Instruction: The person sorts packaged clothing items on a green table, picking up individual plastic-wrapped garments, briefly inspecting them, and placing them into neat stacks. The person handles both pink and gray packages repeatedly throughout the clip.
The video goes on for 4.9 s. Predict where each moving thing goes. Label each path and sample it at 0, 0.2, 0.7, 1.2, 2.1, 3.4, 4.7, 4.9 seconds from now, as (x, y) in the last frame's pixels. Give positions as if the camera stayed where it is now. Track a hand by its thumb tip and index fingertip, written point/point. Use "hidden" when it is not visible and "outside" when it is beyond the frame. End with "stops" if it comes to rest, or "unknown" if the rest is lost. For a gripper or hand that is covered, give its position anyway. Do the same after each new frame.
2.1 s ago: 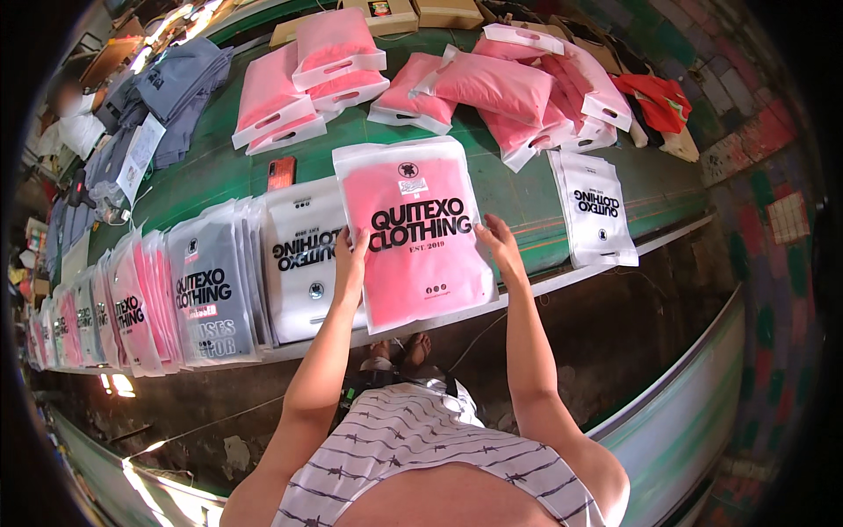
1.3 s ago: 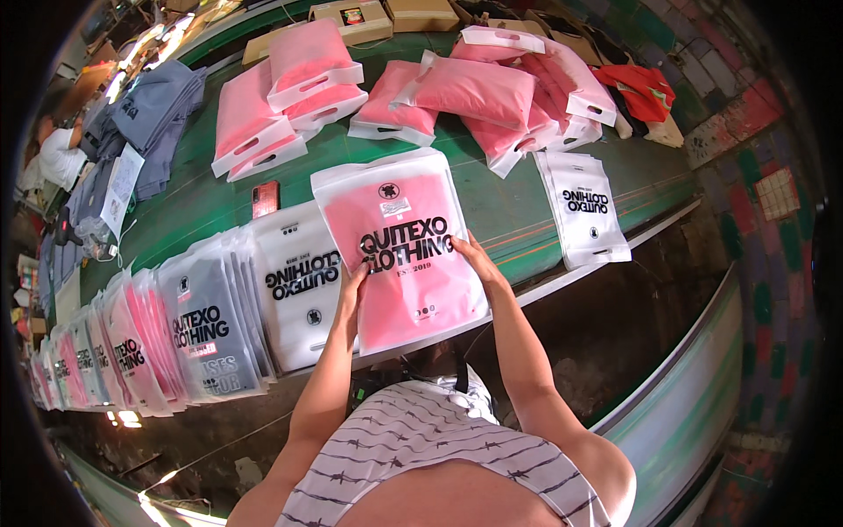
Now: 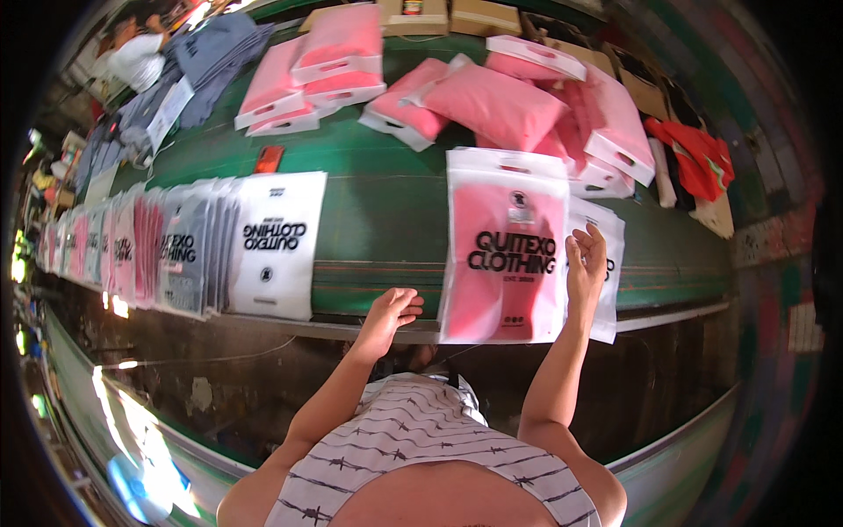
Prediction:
pink shirt in plastic bag: hidden hidden (108, 248) (108, 248) (107, 245) (99, 251) (117, 241) (130, 242)
left hand: (407, 288)/(416, 293) (368, 303)/(376, 302) (209, 334)/(216, 328) (161, 333)/(165, 329) (120, 293)/(117, 279) (101, 274)/(99, 269) (115, 272)/(113, 251) (130, 258)/(126, 240)
right hand: (567, 241)/(584, 226) (480, 240)/(496, 213) (243, 309)/(246, 283) (186, 296)/(183, 275) (122, 261)/(124, 250) (109, 276)/(106, 266) (143, 236)/(150, 216) (152, 243)/(159, 223)

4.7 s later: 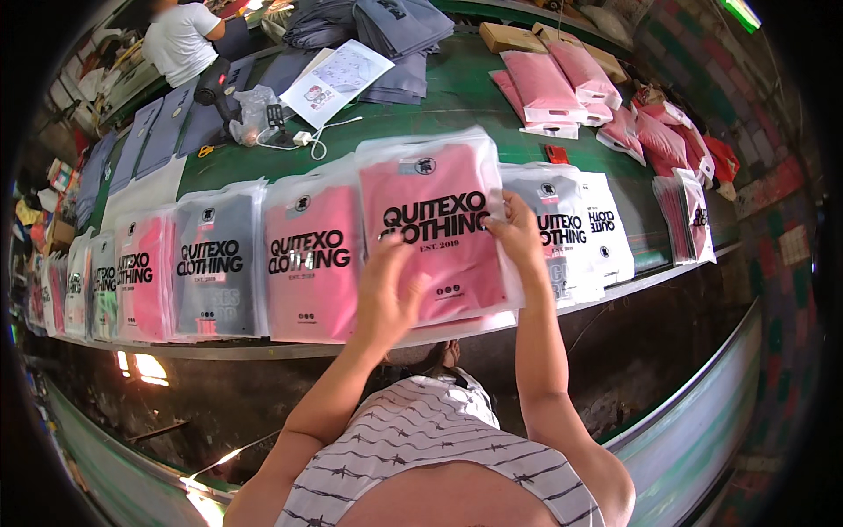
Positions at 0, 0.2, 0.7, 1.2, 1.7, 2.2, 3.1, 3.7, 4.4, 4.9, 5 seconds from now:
pink shirt in plastic bag: (311, 260) (311, 260) (311, 260) (314, 262) (253, 265) (299, 293) (272, 273) (442, 219) (441, 225) stops
left hand: (430, 284)/(406, 248) (404, 266)/(369, 238) (416, 274)/(385, 241) (345, 345)/(348, 306) (223, 316)/(225, 301) (258, 344)/(260, 328) (255, 331)/(248, 326) (479, 331)/(488, 315) (421, 288)/(367, 250) (532, 317)/(518, 283) (539, 312)/(519, 275)
right hand: (481, 220)/(487, 192) (478, 232)/(488, 204) (508, 258)/(513, 234) (475, 270)/(478, 247) (358, 315)/(355, 290) (319, 311)/(313, 290) (284, 221)/(302, 204) (483, 212)/(482, 193) (489, 225)/(505, 201) (575, 247)/(585, 237) (576, 256)/(589, 245)

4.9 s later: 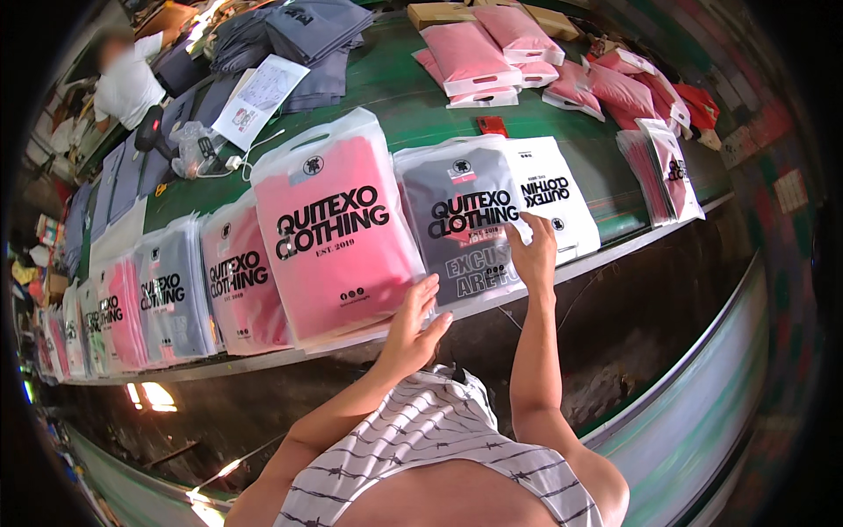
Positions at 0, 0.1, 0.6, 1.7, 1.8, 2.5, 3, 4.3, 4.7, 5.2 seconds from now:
stack of gray packaged shirts: (465, 221) (465, 221) (466, 221) (463, 224) (462, 224) (465, 219) (495, 222) (613, 181) stops
left hand: (448, 316)/(432, 278) (462, 309)/(438, 269) (434, 250)/(405, 253) (419, 238)/(404, 244) (420, 239)/(405, 245) (422, 238)/(413, 239) (446, 234)/(431, 242) (585, 189)/(560, 195) (525, 229)/(501, 227) (499, 238)/(489, 245)
right hand: (510, 227)/(523, 214) (515, 236)/(532, 221) (509, 228)/(517, 219) (508, 229)/(510, 221) (505, 229)/(509, 221) (494, 218)/(500, 209) (525, 222)/(521, 206) (618, 182)/(605, 177) (624, 186)/(626, 170) (598, 248)/(595, 233)

